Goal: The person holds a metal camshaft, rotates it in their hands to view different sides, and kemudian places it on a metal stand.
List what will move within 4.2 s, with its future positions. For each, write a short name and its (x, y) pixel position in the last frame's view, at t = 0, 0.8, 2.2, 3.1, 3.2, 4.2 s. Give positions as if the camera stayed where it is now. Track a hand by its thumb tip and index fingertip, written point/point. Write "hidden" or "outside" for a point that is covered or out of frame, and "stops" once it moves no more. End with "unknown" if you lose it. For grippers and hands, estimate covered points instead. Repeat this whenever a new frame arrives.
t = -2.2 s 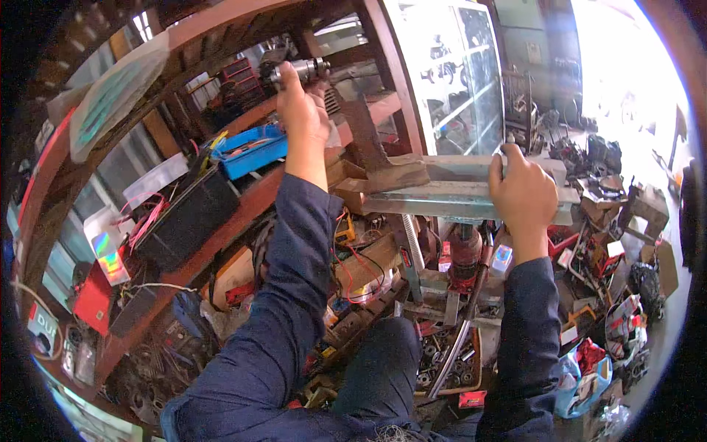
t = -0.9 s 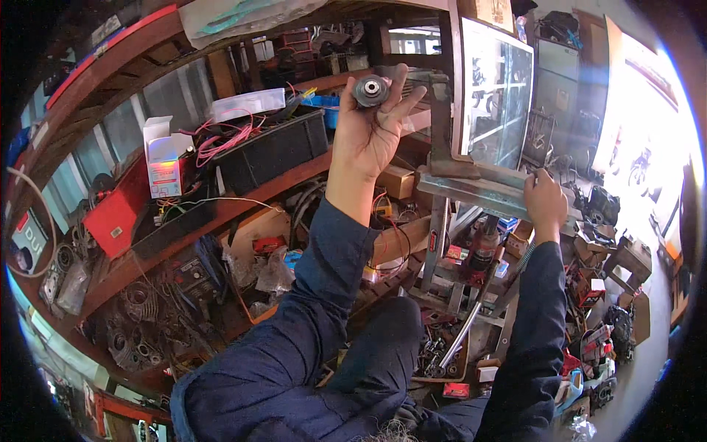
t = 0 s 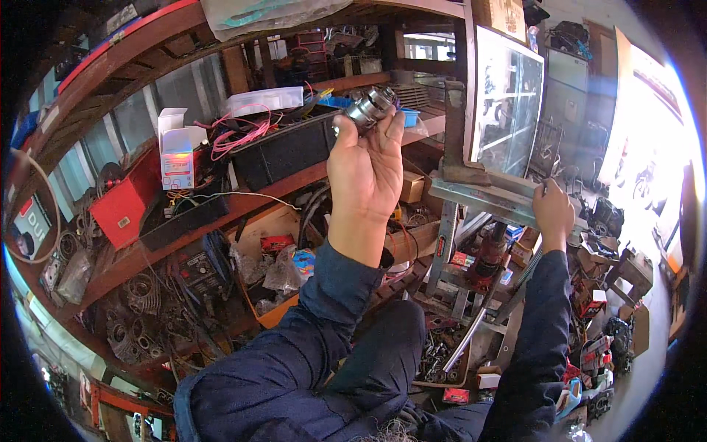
grooved cylindrical metal camshaft: (368, 109) (394, 134) (472, 212) (473, 223) (475, 223) (469, 237)
left hand: (338, 115)/(371, 103) (353, 124)/(395, 121) (459, 238)/(478, 191) (463, 247)/(480, 205) (464, 247)/(480, 206) (459, 262)/(476, 212)

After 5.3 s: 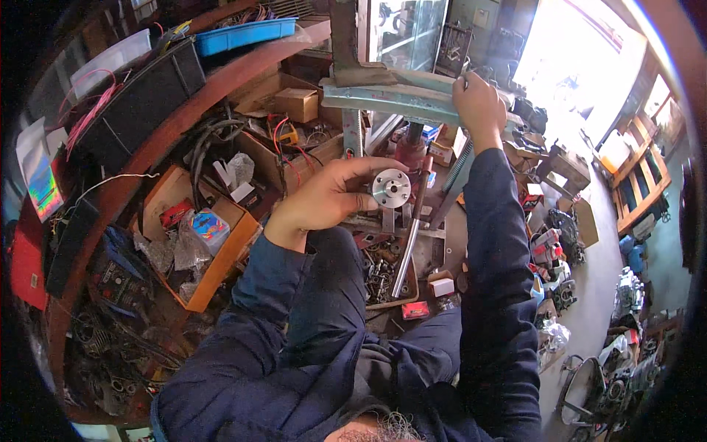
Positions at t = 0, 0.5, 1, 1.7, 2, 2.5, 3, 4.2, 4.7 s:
grooved cylindrical metal camshaft: (390, 189) (385, 201) (382, 209) (381, 212) (382, 211) (383, 214) (383, 215) (375, 195) (373, 192)
left hand: (384, 208)/(404, 170) (384, 214)/(400, 184) (382, 222)/(397, 195) (375, 225)/(397, 198) (373, 226)/(395, 200) (380, 228)/(398, 203) (375, 231)/(397, 205) (364, 205)/(381, 181) (362, 205)/(369, 166)

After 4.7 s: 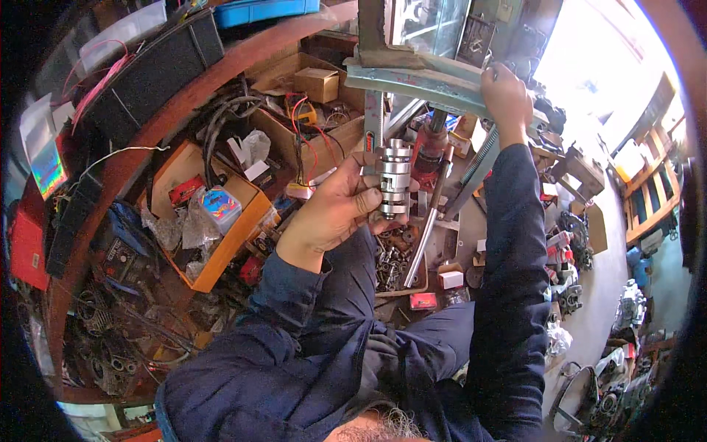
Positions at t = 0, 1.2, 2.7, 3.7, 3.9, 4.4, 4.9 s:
grooved cylindrical metal camshaft: (395, 178) (387, 178) (367, 158) (347, 162) (346, 163) (351, 157) (358, 158)
left hand: (384, 190)/(392, 151) (376, 188)/(391, 151) (329, 158)/(375, 143) (387, 183)/(306, 128) (387, 186)/(305, 127) (355, 178)/(345, 133) (317, 158)/(366, 147)

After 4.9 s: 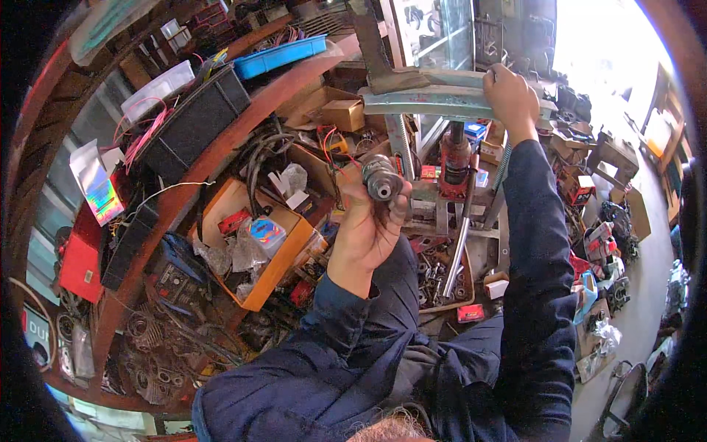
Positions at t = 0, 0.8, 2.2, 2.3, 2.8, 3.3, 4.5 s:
grooved cylindrical metal camshaft: (380, 178) (392, 173) (457, 229) (470, 240) (480, 248) (487, 250) (491, 257)
left hand: (343, 182)/(387, 167) (407, 195)/(370, 141) (452, 235)/(458, 181) (456, 247)/(474, 195) (475, 264)/(477, 224) (469, 245)/(477, 225) (479, 265)/(484, 229)
right hand: (490, 73)/(495, 75) (490, 73)/(494, 74) (444, 254)/(469, 200) (454, 257)/(479, 213) (488, 273)/(498, 238) (505, 266)/(494, 257) (518, 265)/(492, 260)

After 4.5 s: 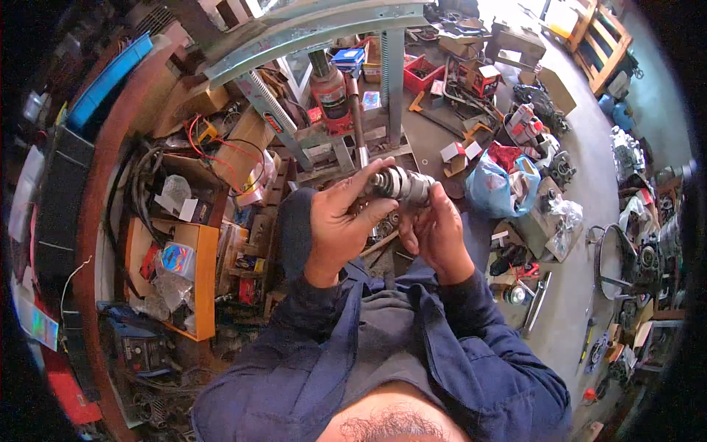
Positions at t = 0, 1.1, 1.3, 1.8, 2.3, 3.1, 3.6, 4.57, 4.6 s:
grooved cylindrical metal camshaft: (403, 186) (425, 212) (426, 213) (437, 217) (457, 299) (446, 309) (445, 309) (448, 296) (450, 290)
left hand: (392, 200)/(381, 159) (432, 239)/(419, 202) (435, 242)/(420, 209) (408, 235)/(397, 224) (317, 223)/(297, 201) (319, 217)/(293, 197) (318, 217)/(293, 195) (315, 211)/(300, 197) (319, 211)/(307, 197)
right hand: (439, 182)/(406, 186) (436, 178)/(407, 189) (438, 180)/(410, 191) (454, 185)/(430, 186) (441, 300)/(442, 303) (436, 307)/(442, 302) (436, 305)/(443, 301) (438, 293)/(444, 288) (440, 288)/(445, 282)

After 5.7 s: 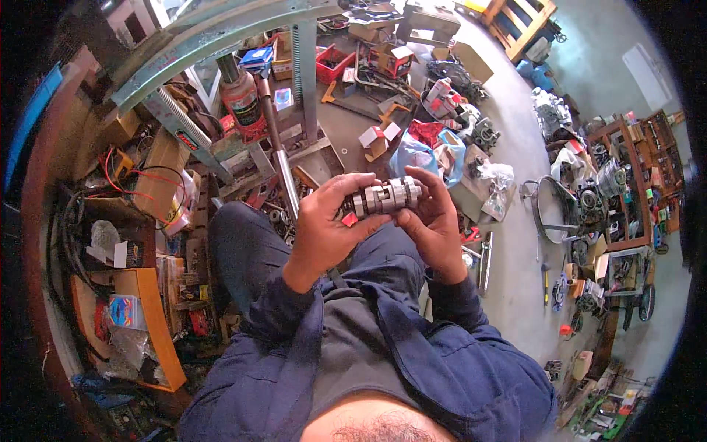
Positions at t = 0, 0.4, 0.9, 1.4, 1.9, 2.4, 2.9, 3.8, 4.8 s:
grooved cylindrical metal camshaft: (383, 198) (387, 206) (384, 211) (388, 208) (379, 213) (383, 218) (376, 222) (372, 215) (378, 212)
left hand: (382, 216)/(370, 176) (387, 228)/(383, 187) (386, 239)/(366, 189) (381, 225)/(369, 188) (383, 228)/(368, 192) (377, 227)/(376, 202) (370, 227)/(366, 208) (358, 221)/(349, 202) (355, 212)/(355, 182)
right hand: (400, 215)/(408, 167) (397, 216)/(398, 175) (385, 234)/(395, 186) (393, 216)/(393, 194) (399, 202)/(387, 202) (399, 199)/(388, 209) (396, 201)/(381, 210) (373, 240)/(376, 201) (378, 237)/(394, 191)

